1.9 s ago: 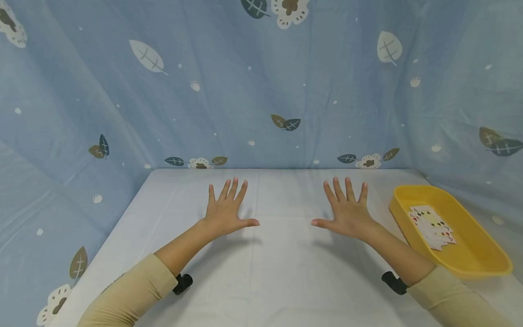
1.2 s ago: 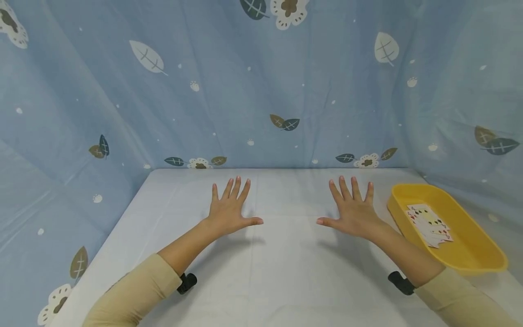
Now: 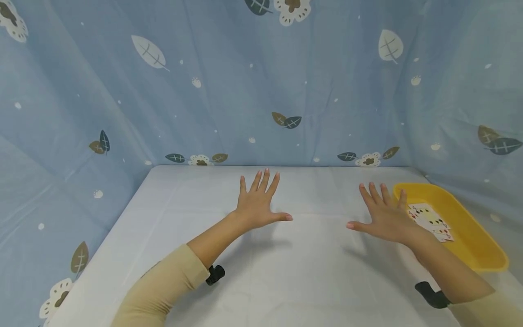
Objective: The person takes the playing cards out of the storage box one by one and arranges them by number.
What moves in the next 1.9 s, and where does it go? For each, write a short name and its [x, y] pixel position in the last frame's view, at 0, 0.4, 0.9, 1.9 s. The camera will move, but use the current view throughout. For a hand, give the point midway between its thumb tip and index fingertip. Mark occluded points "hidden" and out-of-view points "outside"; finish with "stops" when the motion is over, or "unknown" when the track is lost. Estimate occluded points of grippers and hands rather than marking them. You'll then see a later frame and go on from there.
left hand: [284, 196] [295, 201] [305, 201] [330, 207]
right hand: [355, 206] [369, 207] [392, 213] [430, 222]

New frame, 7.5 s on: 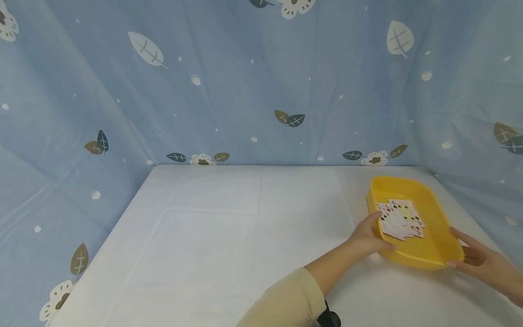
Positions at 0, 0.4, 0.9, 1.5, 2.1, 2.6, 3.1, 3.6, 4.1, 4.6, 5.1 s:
yellow plastic storage box: [412, 223] [403, 221] [392, 217] [383, 215] [371, 212] [361, 211] [351, 210] [341, 212] [331, 212] [322, 213] [315, 214]
four of spades playing card: [406, 212] [396, 210] [387, 206] [380, 205] [369, 203] [358, 202] [351, 201] [341, 202] [332, 202] [323, 203] [317, 203]
four of hearts playing card: hidden hidden hidden hidden hidden hidden hidden [344, 217] [334, 218] [326, 218] [320, 218]
left hand: [392, 232] [382, 229] [371, 225] [363, 222] [352, 218] [341, 217] [330, 217] [320, 219] [308, 221] [298, 222] [291, 223]
right hand: [450, 245] [439, 239] [427, 236] [414, 233] [400, 228] [386, 226] [376, 225] [366, 226] [353, 226] [344, 226] [338, 227]

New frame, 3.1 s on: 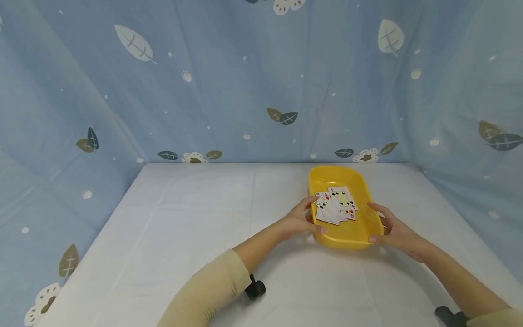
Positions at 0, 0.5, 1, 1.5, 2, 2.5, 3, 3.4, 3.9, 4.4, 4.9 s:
yellow plastic storage box: [343, 207] [334, 209] [323, 209] [314, 210] [308, 211] [304, 212] [301, 212] [297, 213] [297, 217] stops
four of spades playing card: [342, 198] [333, 199] [324, 200] [316, 200] [310, 200] [306, 200] [304, 201] [301, 202] [301, 205] stops
four of hearts playing card: hidden [336, 214] [326, 215] [318, 215] [312, 215] [309, 215] [305, 216] [303, 217] stops
left hand: [322, 214] [312, 216] [300, 218] [291, 219] [284, 221] [280, 221] [276, 222] [272, 224] [271, 228] [271, 229] [269, 224]
right hand: [367, 221] [357, 223] [345, 222] [336, 223] [330, 224] [326, 224] [323, 224] [321, 228] [323, 233] stops

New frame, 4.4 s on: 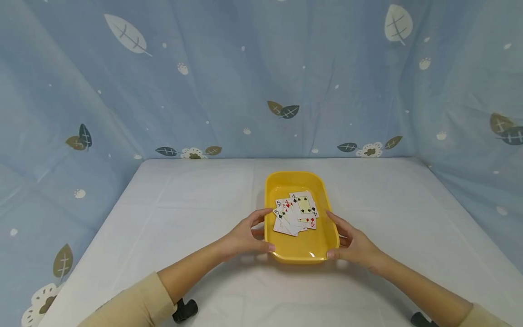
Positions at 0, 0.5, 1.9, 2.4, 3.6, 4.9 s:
four of spades playing card: [304, 205] [305, 205] [305, 205] [305, 205] [304, 208] [297, 190]
left hand: [272, 228] [270, 223] [305, 194] [306, 196] [300, 200] [295, 178]

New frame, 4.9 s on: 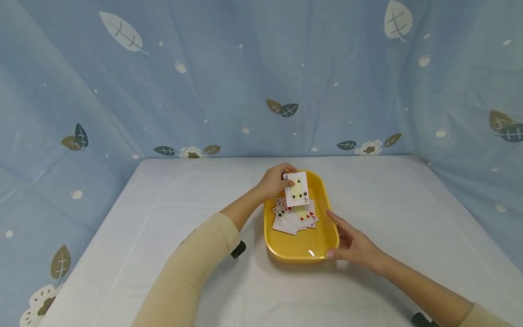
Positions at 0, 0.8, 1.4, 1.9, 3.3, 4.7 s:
four of spades playing card: [297, 189] [276, 182] [257, 176] [251, 170] [250, 184] [250, 187]
left hand: [295, 177] [274, 172] [252, 166] [247, 160] [245, 178] [244, 181]

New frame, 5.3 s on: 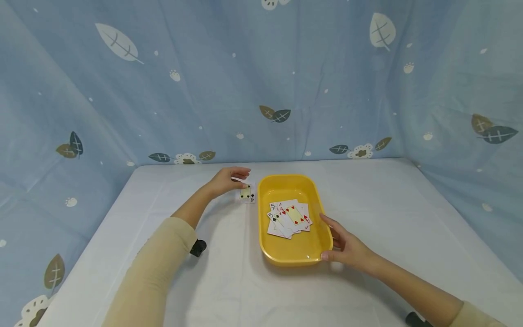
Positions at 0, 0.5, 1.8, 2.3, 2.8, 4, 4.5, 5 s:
four of hearts playing card: [294, 215] [294, 215] [294, 215] [294, 215] [296, 216] [285, 216] [287, 211] [288, 199]
left hand: [246, 179] [256, 178] [293, 200] [302, 211] [301, 219] [299, 217] [300, 204] [296, 191]

